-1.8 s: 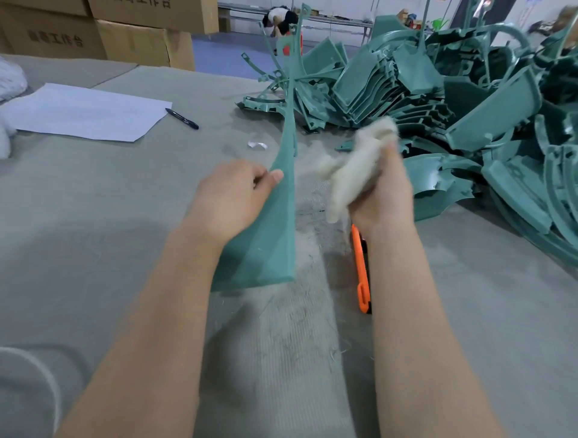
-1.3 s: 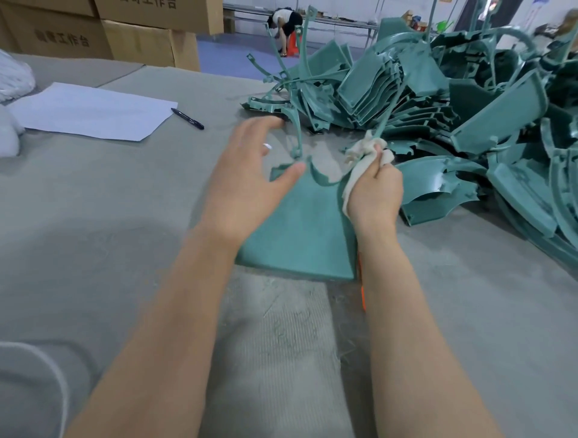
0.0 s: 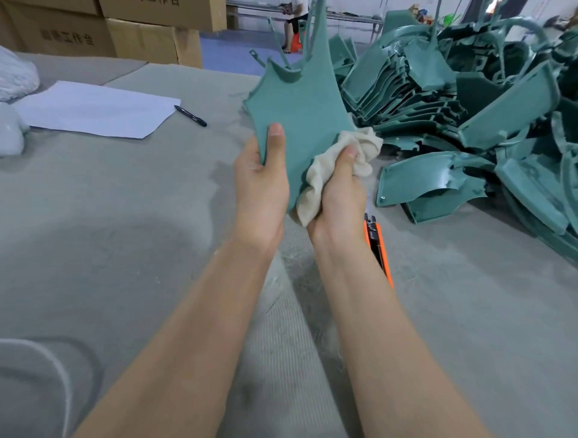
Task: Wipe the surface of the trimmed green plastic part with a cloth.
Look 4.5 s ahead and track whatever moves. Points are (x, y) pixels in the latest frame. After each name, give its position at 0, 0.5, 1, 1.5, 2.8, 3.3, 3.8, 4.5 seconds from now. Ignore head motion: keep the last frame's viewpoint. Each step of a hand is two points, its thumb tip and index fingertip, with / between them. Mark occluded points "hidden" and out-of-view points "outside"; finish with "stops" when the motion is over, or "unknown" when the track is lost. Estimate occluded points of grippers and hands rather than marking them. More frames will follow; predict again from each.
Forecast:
green plastic part with curved arm: (303, 113) (271, 108) (299, 113) (297, 142) (260, 128) (258, 129) (351, 155) (313, 137)
off-white cloth: (336, 163) (315, 176) (354, 145) (359, 147) (242, 128) (223, 122) (313, 231) (287, 119)
left hand: (273, 128)/(293, 124) (295, 141)/(317, 146) (306, 151)/(286, 147) (279, 131)/(297, 116) (191, 92)/(251, 96) (212, 118)/(252, 117) (281, 129)/(319, 136) (256, 104)/(322, 105)
right hand: (345, 148)/(315, 153) (327, 137)/(290, 157) (350, 132)/(337, 128) (359, 138)/(366, 132) (256, 186)/(232, 153) (263, 180)/(237, 146) (340, 170)/(338, 163) (320, 131)/(333, 129)

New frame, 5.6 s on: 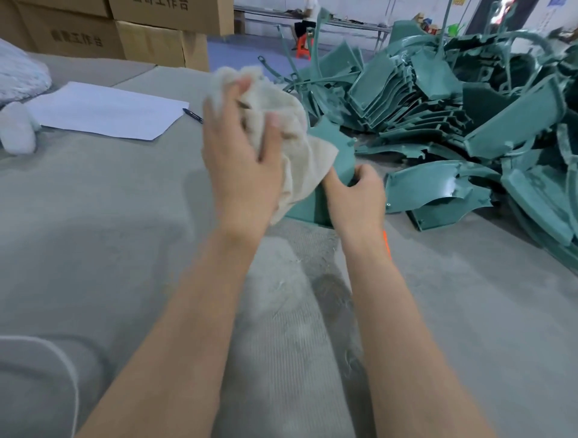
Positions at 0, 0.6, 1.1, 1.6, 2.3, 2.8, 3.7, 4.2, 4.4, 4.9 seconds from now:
green plastic part with curved arm: (327, 167) (305, 172) (324, 139) (270, 144) (301, 132) (360, 130) (350, 108) (477, 143) (498, 144) (490, 148)
off-white cloth: (284, 144) (262, 163) (273, 158) (203, 171) (218, 177) (219, 173) (207, 175) (267, 187) (263, 177) (302, 180)
left hand: (268, 109)/(250, 88) (258, 139)/(265, 155) (273, 148)/(283, 177) (207, 152)/(221, 158) (228, 166)/(234, 168) (227, 167)/(224, 172) (211, 172)/(209, 166) (264, 152)/(277, 174) (243, 145)/(273, 156) (300, 172)/(305, 164)
right hand: (322, 160)/(337, 181) (318, 150)/(338, 181) (382, 138)/(371, 145) (282, 166)/(271, 171) (337, 131)/(326, 153) (404, 120)/(375, 125) (378, 139)/(362, 134) (470, 162)/(439, 146) (485, 172)/(450, 159) (488, 173)/(444, 168)

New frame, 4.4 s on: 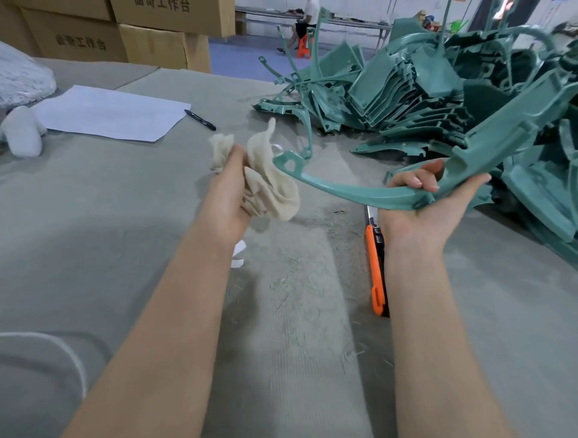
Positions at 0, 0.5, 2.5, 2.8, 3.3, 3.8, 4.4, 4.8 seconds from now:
green plastic part with curved arm: (497, 140) (489, 145) (326, 136) (326, 152) (308, 135) (365, 130) (328, 193) (353, 155)
off-white cloth: (264, 176) (302, 179) (155, 170) (168, 168) (211, 151) (298, 148) (269, 150) (251, 155)
left hand: (244, 145)/(273, 156) (300, 171)/(305, 163) (177, 161)/(181, 155) (162, 164)/(180, 167) (233, 140)/(256, 139) (333, 169)/(341, 165) (294, 154)/(299, 161) (242, 139)/(265, 140)
right hand: (484, 168)/(449, 156) (487, 169)/(443, 165) (332, 172)/(319, 157) (334, 191)/(324, 168) (296, 170)/(289, 154) (343, 152)/(327, 150) (337, 166)/(355, 143) (373, 149)/(412, 126)

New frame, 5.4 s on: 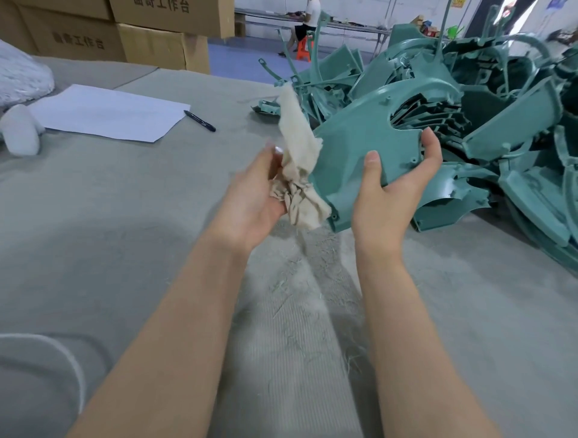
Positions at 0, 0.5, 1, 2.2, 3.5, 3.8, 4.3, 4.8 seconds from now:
green plastic part with curved arm: (357, 149) (314, 134) (295, 147) (356, 151) (343, 146) (321, 147) (243, 118) (307, 119)
off-white cloth: (298, 167) (254, 165) (236, 161) (303, 168) (261, 149) (243, 147) (183, 162) (249, 138)
left hand: (281, 148)/(308, 156) (275, 160)/(296, 175) (262, 173)/(278, 172) (303, 180)/(312, 205) (270, 161)/(278, 169) (252, 162)/(263, 161) (202, 154)/(208, 147) (263, 157)/(270, 144)
right hand: (374, 157)/(421, 134) (310, 165)/(360, 118) (284, 161)/(283, 195) (361, 155)/(362, 191) (366, 135)/(338, 136) (316, 161)/(320, 168) (277, 177)/(271, 204) (340, 139)/(327, 175)

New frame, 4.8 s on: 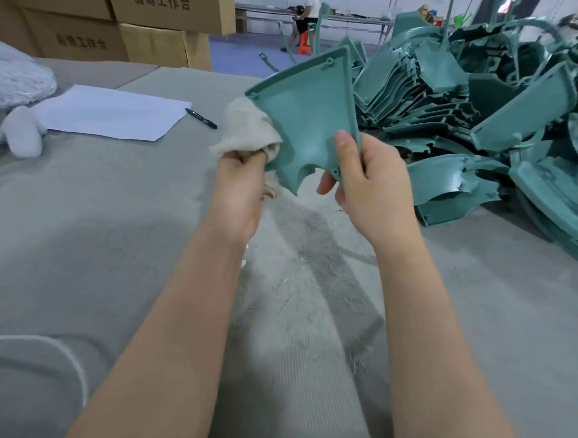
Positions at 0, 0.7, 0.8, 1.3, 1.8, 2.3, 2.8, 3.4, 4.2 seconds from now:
green plastic part with curved arm: (307, 113) (286, 153) (285, 162) (304, 172) (317, 135) (347, 126) (349, 99) (359, 98) (321, 150)
off-white cloth: (248, 134) (223, 158) (223, 160) (235, 170) (260, 151) (292, 154) (295, 159) (311, 151) (262, 137)
left hand: (263, 153)/(270, 139) (246, 146)/(255, 145) (240, 155)/(248, 158) (248, 166)/(255, 189) (276, 146)/(289, 145) (298, 153)/(305, 145) (319, 147)/(331, 148) (322, 147)/(328, 144) (291, 160)/(282, 141)
right hand: (341, 133)/(329, 171) (321, 155)/(322, 191) (322, 158)/(324, 194) (350, 161)/(332, 198) (353, 143)/(344, 182) (373, 138)/(351, 176) (375, 124)/(368, 167) (384, 122)/(376, 158) (383, 127)/(358, 156)

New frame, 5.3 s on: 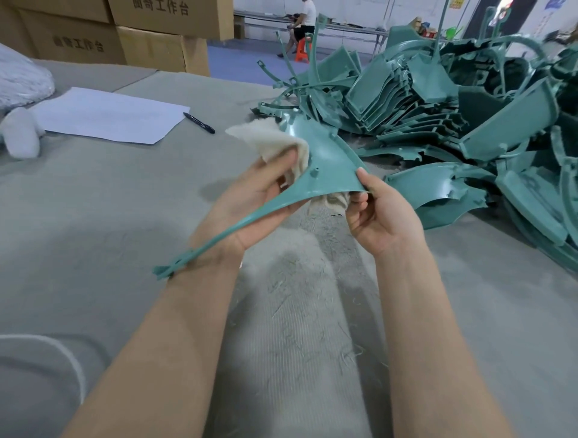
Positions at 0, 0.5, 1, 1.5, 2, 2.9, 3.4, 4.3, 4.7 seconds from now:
green plastic part with curved arm: (323, 163) (303, 168) (286, 194) (301, 202) (302, 220) (352, 142) (339, 133) (311, 163) (367, 156)
off-white cloth: (280, 149) (270, 155) (249, 199) (258, 138) (249, 155) (252, 172) (246, 155) (276, 156) (322, 178)
left hand: (299, 155)/(307, 151) (291, 147)/(299, 153) (247, 160)/(275, 162) (259, 145)/(270, 143) (249, 156)/(260, 163) (223, 163)/(243, 161) (251, 147)/(267, 150) (304, 169)/(312, 175) (343, 177)/(327, 174)
right hand: (351, 172)/(350, 178) (324, 182)/(322, 194) (297, 178)/(302, 201) (307, 192)/(318, 191) (309, 187)/(324, 202) (383, 151)/(358, 150) (359, 165)/(340, 174) unknown

